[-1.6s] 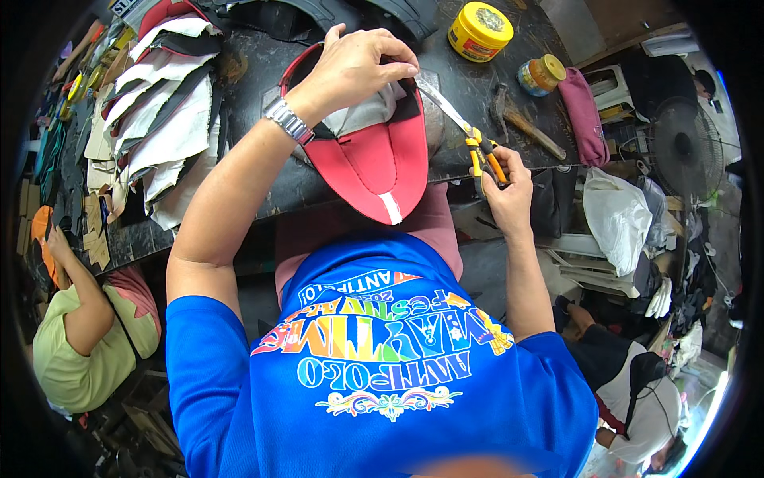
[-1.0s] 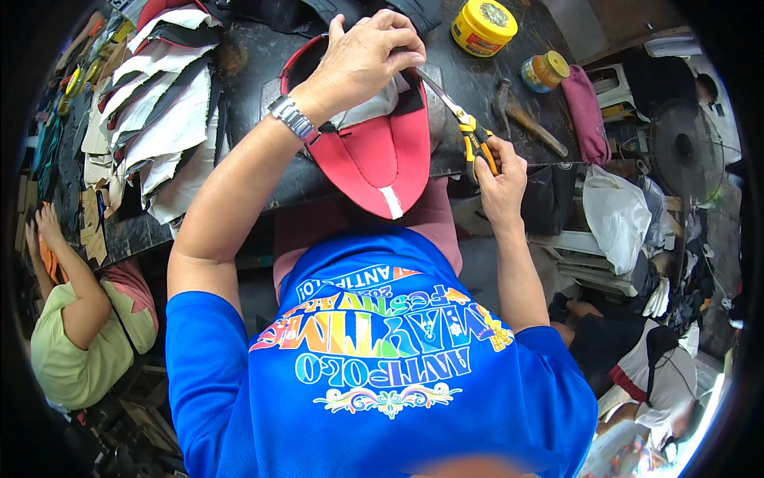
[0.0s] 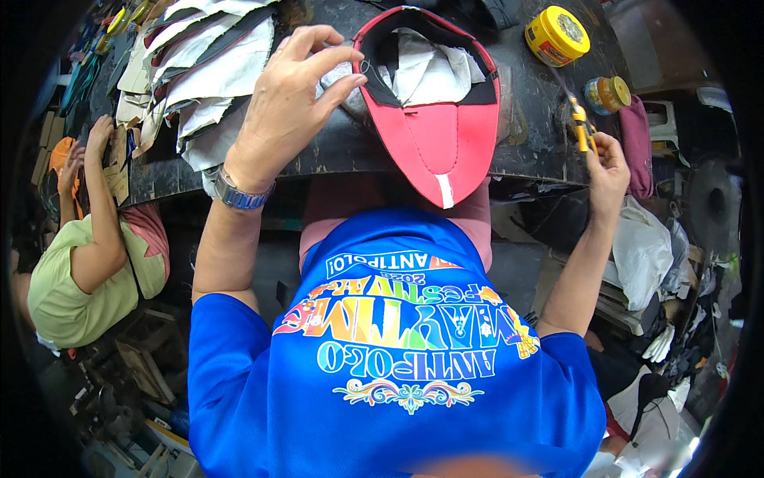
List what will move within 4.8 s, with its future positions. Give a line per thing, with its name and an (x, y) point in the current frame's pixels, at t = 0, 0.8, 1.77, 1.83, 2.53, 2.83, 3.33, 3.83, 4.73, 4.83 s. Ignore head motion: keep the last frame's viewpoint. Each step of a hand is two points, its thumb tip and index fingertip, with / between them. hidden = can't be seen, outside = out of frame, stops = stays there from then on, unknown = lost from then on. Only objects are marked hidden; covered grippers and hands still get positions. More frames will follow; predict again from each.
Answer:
yellow-handled scissors: (579, 117) (590, 132) (600, 128) stops
red and black shoe upper with white lining: (430, 102) (430, 102) (418, 109) (418, 110) (417, 113) (426, 114) (435, 108) (429, 104) (440, 102) (446, 97)
left hand: (357, 82)/(354, 56) (311, 181)/(307, 172) (418, 76)/(415, 51) (414, 73)/(418, 44) (390, 138)/(413, 114) (391, 147)/(405, 143) (445, 128)/(464, 96) (440, 163)/(470, 115) (443, 161)/(483, 115) (441, 166)/(486, 113)
right hand: (586, 147)/(589, 134) (594, 157)/(599, 147) (558, 124)/(576, 95) (513, 128)/(530, 87) (462, 154)/(459, 134) (469, 159)/(468, 139) (494, 127)/(497, 94) (475, 118)/(488, 118) (501, 94)/(510, 92) (523, 71)/(535, 67)

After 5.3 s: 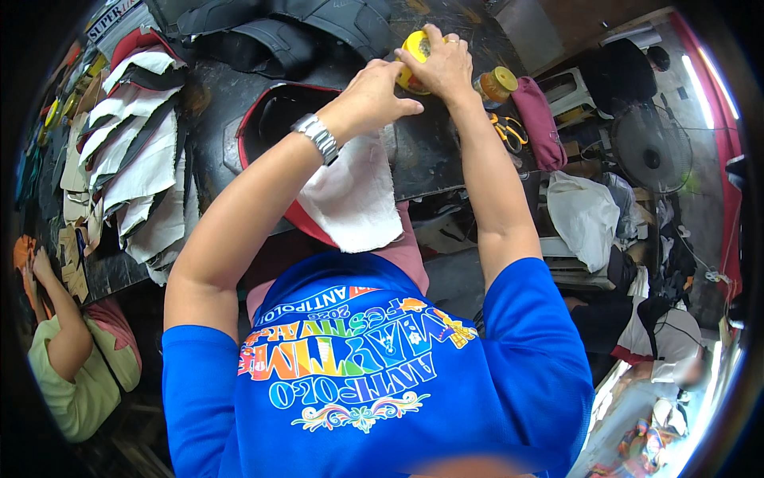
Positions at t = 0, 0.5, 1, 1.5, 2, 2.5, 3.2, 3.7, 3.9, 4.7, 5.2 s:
red and black shoe upper with white lining: (320, 161) (320, 161) (320, 161) (320, 161) (320, 161) (320, 161) (332, 146) (350, 142) (346, 143) stops
yellow glue jar: (415, 69) (419, 97) (422, 93) (427, 90) (434, 101) (431, 99) (431, 80) stops
yellow jar lid: (420, 45) (431, 86) (449, 88) (486, 65) (513, 137) (517, 137) (501, 138) stops
left hand: (420, 111)/(407, 69) (420, 130)/(415, 69) (426, 132)/(433, 64) (419, 126)/(425, 54) (422, 131)/(430, 69) (410, 109)/(428, 55) (347, 145)/(369, 102) (368, 138)/(382, 97) (364, 136)/(381, 99) (340, 165)/(381, 123) (370, 181)/(392, 135)
right hand: (397, 53)/(425, 26) (418, 80)/(426, 60) (421, 85)/(443, 57) (502, 52)/(469, 33) (540, 138)/(532, 127) (469, 122)/(517, 106) (389, 124)/(400, 85) (442, 57)/(457, 57) (435, 49)/(461, 60) (388, 126)/(414, 95) (392, 125)/(409, 94)

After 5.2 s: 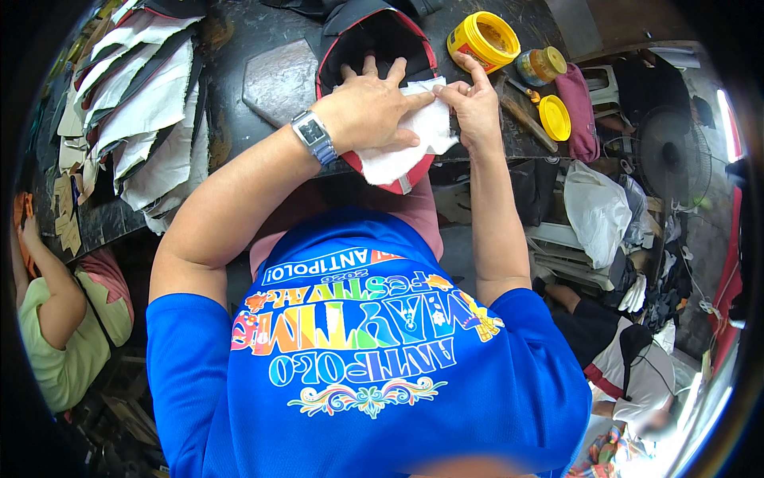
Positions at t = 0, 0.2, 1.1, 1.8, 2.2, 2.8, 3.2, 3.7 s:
left hand: (402, 137)/(431, 93) (397, 131)/(427, 95) (407, 165)/(421, 125) (403, 165)/(422, 125) (402, 164)/(424, 125) (401, 165)/(424, 124) (395, 171)/(419, 133) (313, 119)/(328, 104)
right hand: (433, 83)/(453, 55) (433, 83)/(456, 45) (421, 106)/(432, 78) (418, 109)/(408, 85) (432, 100)/(427, 84) (428, 102)/(437, 75) (506, 30)/(507, 30) (506, 30)/(529, 50)

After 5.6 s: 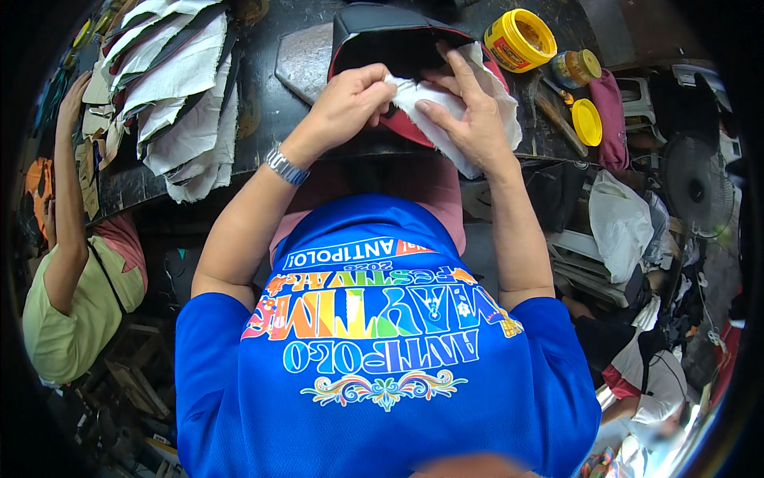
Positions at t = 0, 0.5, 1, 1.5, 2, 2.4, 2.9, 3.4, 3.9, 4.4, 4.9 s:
red and black shoe upper with white lining: (424, 81) (418, 91) (416, 95) (418, 93) (415, 93) (419, 91) (421, 89) (412, 88) (429, 85) outside outside
left hand: (396, 90)/(389, 102) (391, 115)/(378, 120) (389, 126)/(378, 129) (347, 130)/(336, 134) (345, 107)/(325, 119) (345, 108)/(328, 120) (346, 107)/(328, 119) (340, 97)/(322, 109) (342, 91)/(339, 98) (356, 103)/(349, 105) (358, 104)/(351, 106)
right hand: (423, 106)/(444, 50) (417, 135)/(417, 101) (398, 151)/(395, 113) (384, 162)/(377, 122) (385, 161)/(382, 122) (438, 136)/(424, 108) (381, 140)/(387, 102) (492, 169)/(459, 117) (503, 119)/(539, 74) (596, 20)/(625, 16) outside

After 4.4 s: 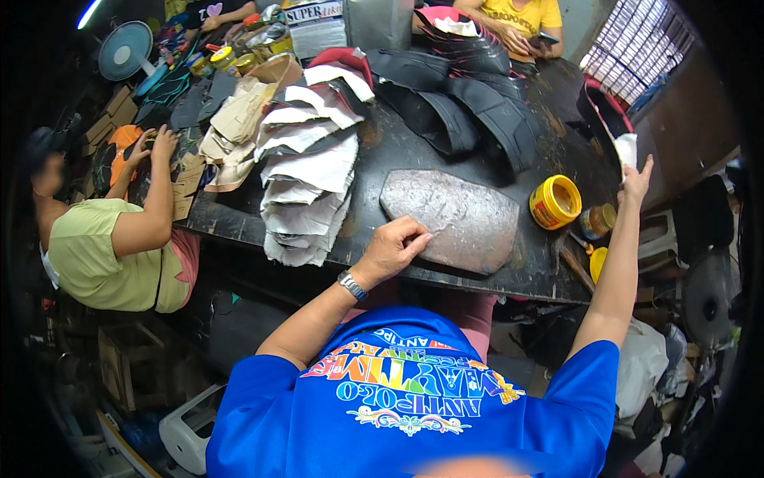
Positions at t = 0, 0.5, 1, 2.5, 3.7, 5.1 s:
red and black shoe upper with white lining: (611, 129) (586, 152) stops
red and black shoe upper with white lining: (339, 74) (339, 74) (339, 74) (339, 74) (339, 74) (495, 236)
left hand: (428, 238)/(423, 238) (429, 239)/(424, 238) (420, 246)/(418, 248) (422, 245)/(424, 246) (409, 224)/(411, 227) (436, 242)/(435, 196)
right hand: (622, 168)/(645, 156) (562, 120)/(592, 91) (405, 27)/outside (391, 13)/outside (492, 222)/(523, 161) (573, 164)/(584, 93)

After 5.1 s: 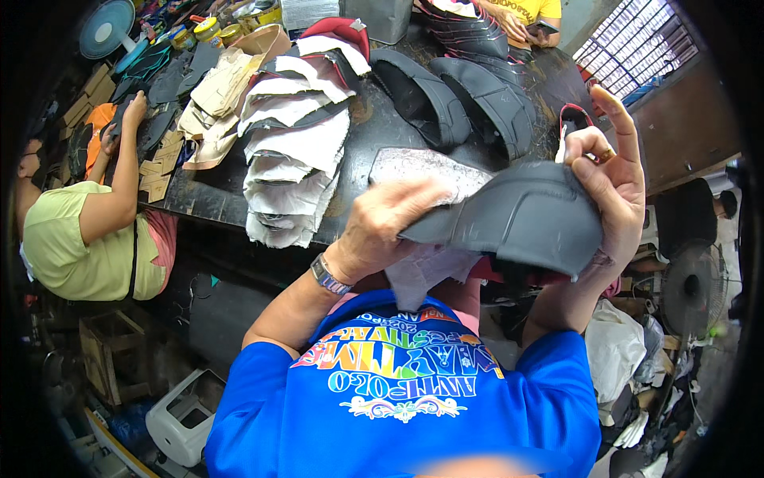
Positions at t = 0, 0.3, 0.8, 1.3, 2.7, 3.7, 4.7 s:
red and black shoe upper with white lining: (507, 227) (451, 183) (445, 215) (444, 214) (447, 225) (447, 222) (441, 226)
left hand: (430, 224)/(433, 178) (417, 201)/(416, 197) (430, 203)/(432, 164) (443, 219)/(460, 188) (450, 225)/(469, 209) (446, 224)/(475, 202) (445, 227)/(454, 200)
right hand: (582, 160)/(597, 91) (513, 185)/(539, 148) (468, 217)/(506, 168) (474, 220)/(497, 177) (480, 208)/(502, 167) (548, 198)/(551, 224) (472, 234)/(474, 213)

